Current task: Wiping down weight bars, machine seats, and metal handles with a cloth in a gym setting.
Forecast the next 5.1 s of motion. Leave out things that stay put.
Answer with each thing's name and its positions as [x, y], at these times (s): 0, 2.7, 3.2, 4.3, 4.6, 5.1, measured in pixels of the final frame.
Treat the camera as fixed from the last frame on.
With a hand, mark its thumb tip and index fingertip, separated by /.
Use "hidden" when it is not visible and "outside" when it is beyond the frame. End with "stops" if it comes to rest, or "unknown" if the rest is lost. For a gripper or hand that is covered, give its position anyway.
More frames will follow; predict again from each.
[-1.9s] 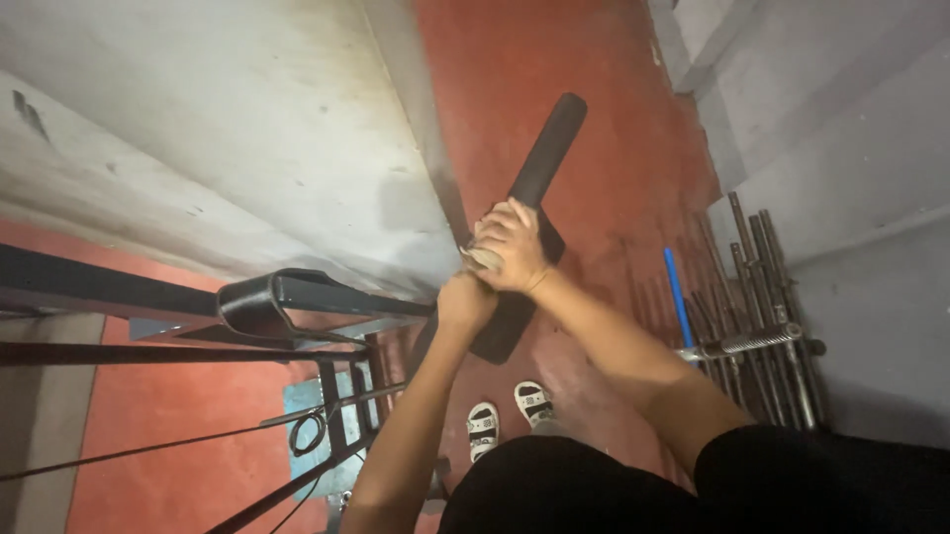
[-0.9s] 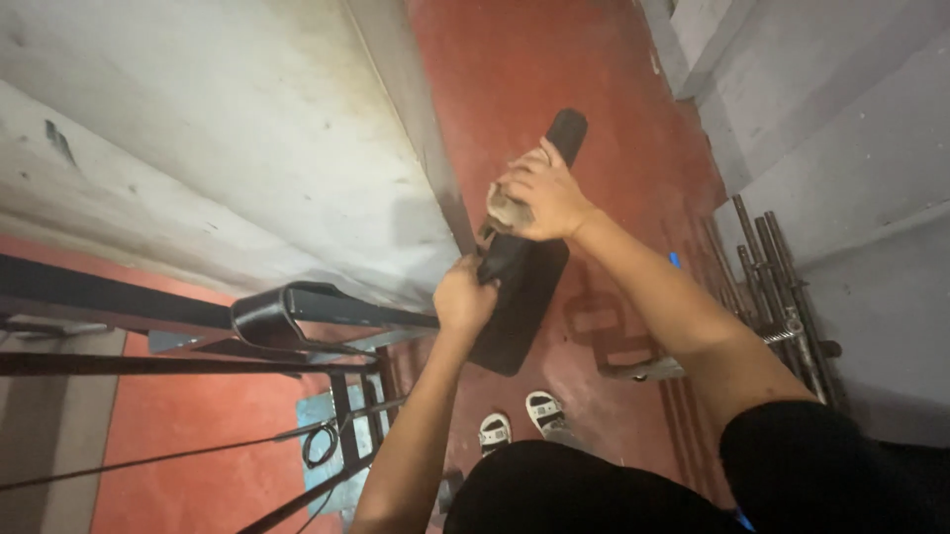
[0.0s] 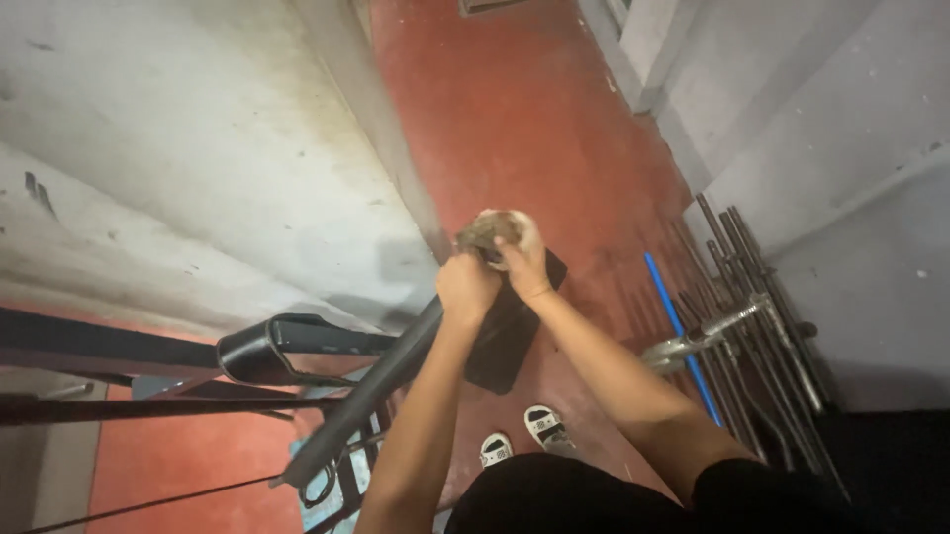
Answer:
large black padded mat: [408, 356] hidden hidden outside outside outside
beige cleaning cloth: [497, 234] hidden hidden outside outside outside

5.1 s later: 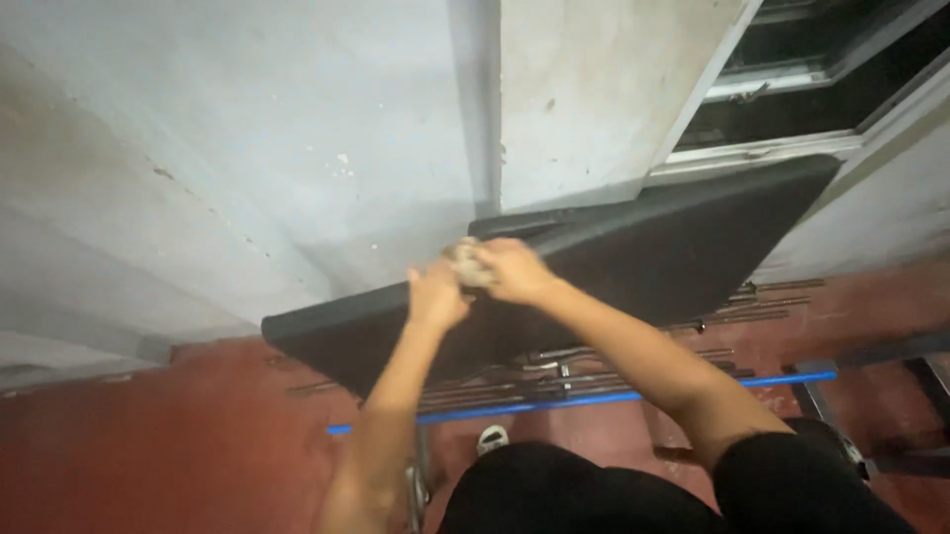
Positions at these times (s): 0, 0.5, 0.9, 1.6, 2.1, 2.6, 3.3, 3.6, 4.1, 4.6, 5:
large black padded mat: [549, 289] [542, 277] [529, 289] [532, 287] [507, 287] [502, 290] [498, 280] [486, 286] [485, 261] [494, 242] [494, 242]
beige cleaning cloth: [469, 264] [505, 232] [593, 205] [602, 207] [658, 217] [668, 220] [729, 231] [628, 255] [613, 220] [617, 183] [603, 199]
brown cleaning cloth: hidden hidden hidden [581, 198] [636, 205] [645, 210] [732, 209] [644, 237] [629, 203] [619, 167] [594, 188]
left hand: [474, 298]/[459, 251] [502, 259]/[497, 219] [530, 274]/[513, 231] [594, 250]/[578, 230] [640, 257]/[628, 226] [646, 252]/[640, 220] [645, 236]/[638, 201] [653, 218]/[632, 197] [619, 188]/[596, 166] [573, 191]/[577, 159] [534, 233]/[538, 210]
right hand: [491, 277]/[480, 254] [503, 247]/[519, 215] [578, 203]/[590, 203] [601, 221]/[616, 202] [659, 222]/[672, 212] [664, 226]/[682, 203] [726, 225]/[738, 225] [643, 238]/[672, 239] [589, 216]/[621, 213] [598, 188]/[641, 167] [610, 205]/[627, 178]

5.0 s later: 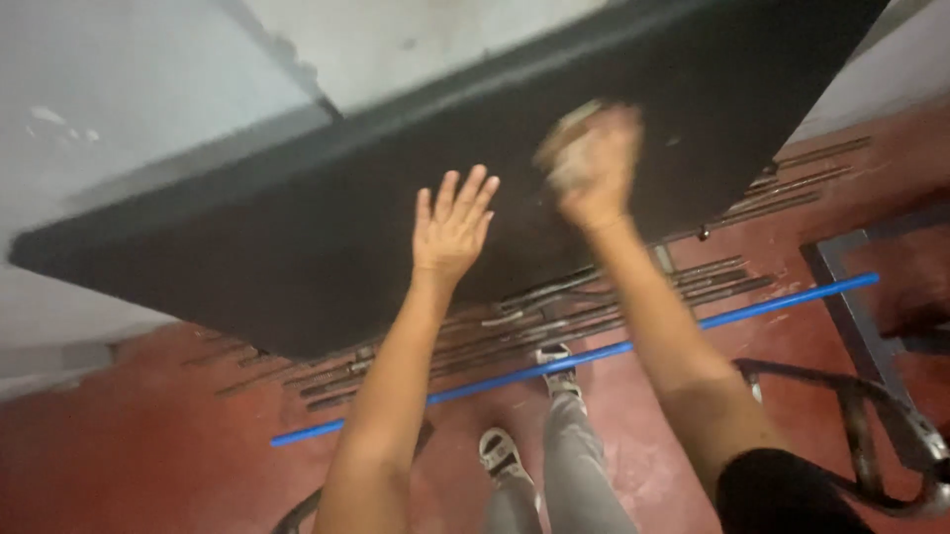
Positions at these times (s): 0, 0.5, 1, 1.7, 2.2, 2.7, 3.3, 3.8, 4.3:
beige cleaning cloth: [572, 153] [506, 209] [446, 222] [286, 206] [183, 260] [209, 300] [458, 291] [550, 170] [526, 230]
brown cleaning cloth: [558, 138] [488, 204] [425, 218] [259, 194] [159, 257] hidden hidden [517, 156] hidden
left hand: [486, 210]/[487, 181] [448, 239]/[426, 202] [405, 234]/[364, 210] [277, 277]/[245, 277] [301, 299]/[279, 304] [283, 350]/[284, 326] [379, 294]/[360, 305] [479, 221]/[452, 190] [511, 244]/[511, 217]
right hand: [582, 161]/[602, 119] [518, 215]/[508, 194] [470, 214]/[450, 197] [315, 210]/[296, 193] [230, 266]/[180, 252] [245, 305]/[194, 298] [488, 288]/[456, 290] [522, 193]/[551, 141] [533, 240]/[530, 223]

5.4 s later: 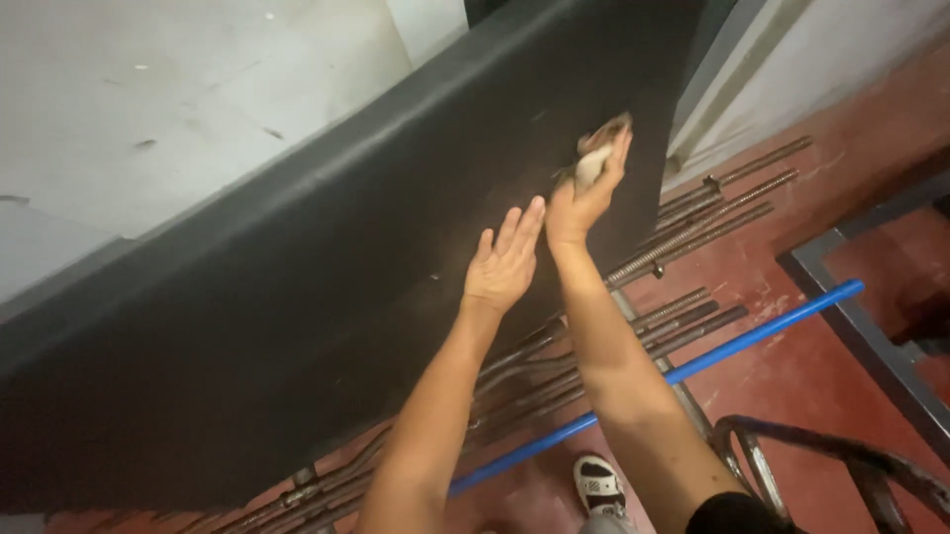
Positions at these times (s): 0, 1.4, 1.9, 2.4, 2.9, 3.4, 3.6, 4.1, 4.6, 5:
beige cleaning cloth: [594, 163] [659, 378] [814, 443] [753, 457] [769, 453] [755, 401] [788, 455] [777, 456] [798, 427] [746, 386]
brown cleaning cloth: [601, 135] hidden hidden hidden hidden hidden hidden hidden [765, 426] [715, 374]
left hand: [526, 242]/[536, 204] [658, 411]/[654, 335] [712, 526]/[705, 432] outside/[739, 477] [857, 469]/[824, 442] [872, 471]/[824, 453] [864, 473]/[834, 447] [851, 491]/[818, 470] [840, 472]/[816, 448] [843, 489]/[789, 451]
right hand: [578, 179]/[617, 146] [672, 402]/[673, 364] [811, 468]/[826, 432] [763, 479]/[759, 444] [798, 449]/[780, 416] [761, 406]/[750, 380] [815, 463]/[788, 433] [803, 470]/[776, 437] [811, 438]/[805, 393] [730, 368]/[735, 338]

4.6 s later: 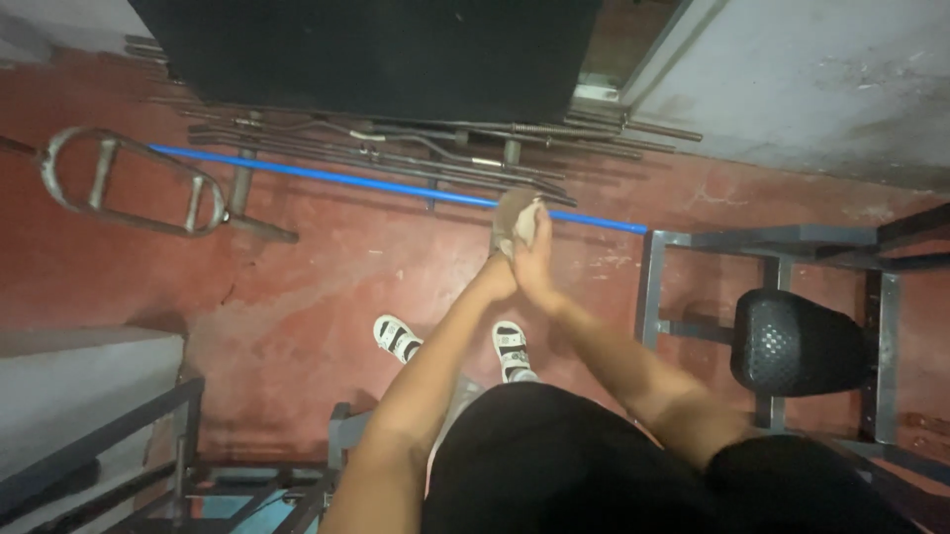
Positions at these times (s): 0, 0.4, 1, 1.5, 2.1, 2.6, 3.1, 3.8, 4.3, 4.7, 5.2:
beige cleaning cloth: [524, 223] [522, 207] [533, 224] [533, 228] [518, 196] [535, 199] [542, 235] hidden hidden hidden hidden
brown cleaning cloth: [509, 212] [512, 189] [514, 216] [511, 226] [483, 212] [456, 198] [493, 242] [501, 266] [500, 272] [491, 266] [481, 272]
left hand: [528, 267]/[528, 255] [521, 270]/[513, 245] [528, 248]/[513, 221] [534, 261]/[525, 234] [498, 221]/[504, 220] [460, 185]/[456, 192] [495, 231]/[500, 231] [510, 258]/[511, 243] [493, 266]/[502, 258] [494, 261]/[499, 252] [482, 259]/[497, 253]
right hand: [525, 230]/[541, 208] [521, 188]/[538, 178] [527, 220]/[537, 200] [533, 204]/[526, 205] [512, 198]/[510, 193] [528, 182]/[521, 184] [532, 208]/[517, 214] [494, 230]/[484, 238] [510, 221]/[486, 230] [524, 240]/[494, 244] [500, 273]/[484, 273]

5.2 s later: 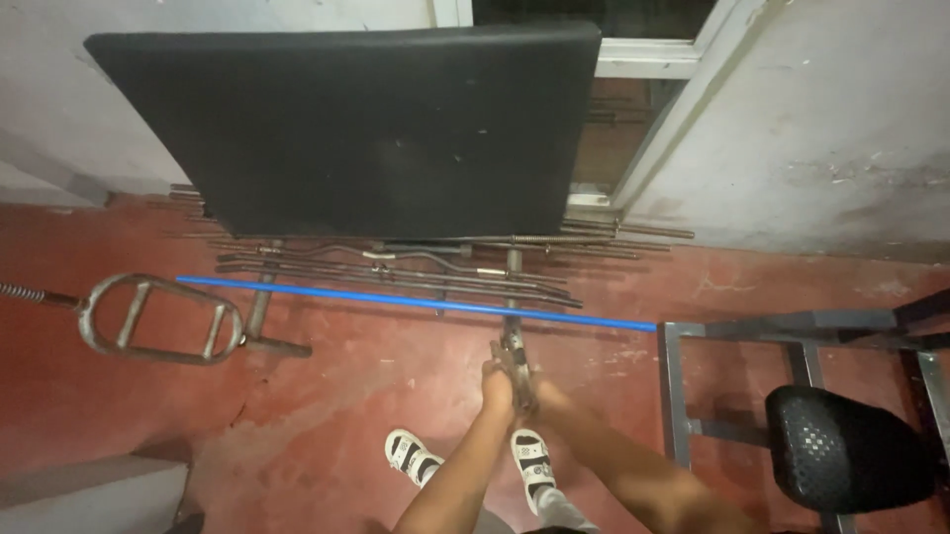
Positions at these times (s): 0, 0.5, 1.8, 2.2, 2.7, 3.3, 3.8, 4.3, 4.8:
beige cleaning cloth: hidden hidden [368, 307] [256, 332] [145, 353] [46, 374] [127, 367] [177, 317] [160, 338]
brown cleaning cloth: [502, 368] [510, 367] [351, 322] [241, 345] [119, 381] outside [70, 350] [166, 352] [230, 380]
left hand: [501, 355]/[514, 348] [511, 357]/[524, 353] [348, 328]/[335, 319] [242, 353]/[229, 343] [102, 390]/[107, 391] outside [93, 351]/[59, 339] [189, 348]/[175, 333] [226, 355]/[217, 338]
right hand: [519, 366]/[504, 368] [537, 348]/[539, 347] [384, 319]/[368, 297] [275, 343]/[254, 320] [157, 365]/[144, 348] [17, 350]/[9, 368] [105, 326]/[76, 350] [181, 304]/[168, 309] [169, 296]/[157, 314]

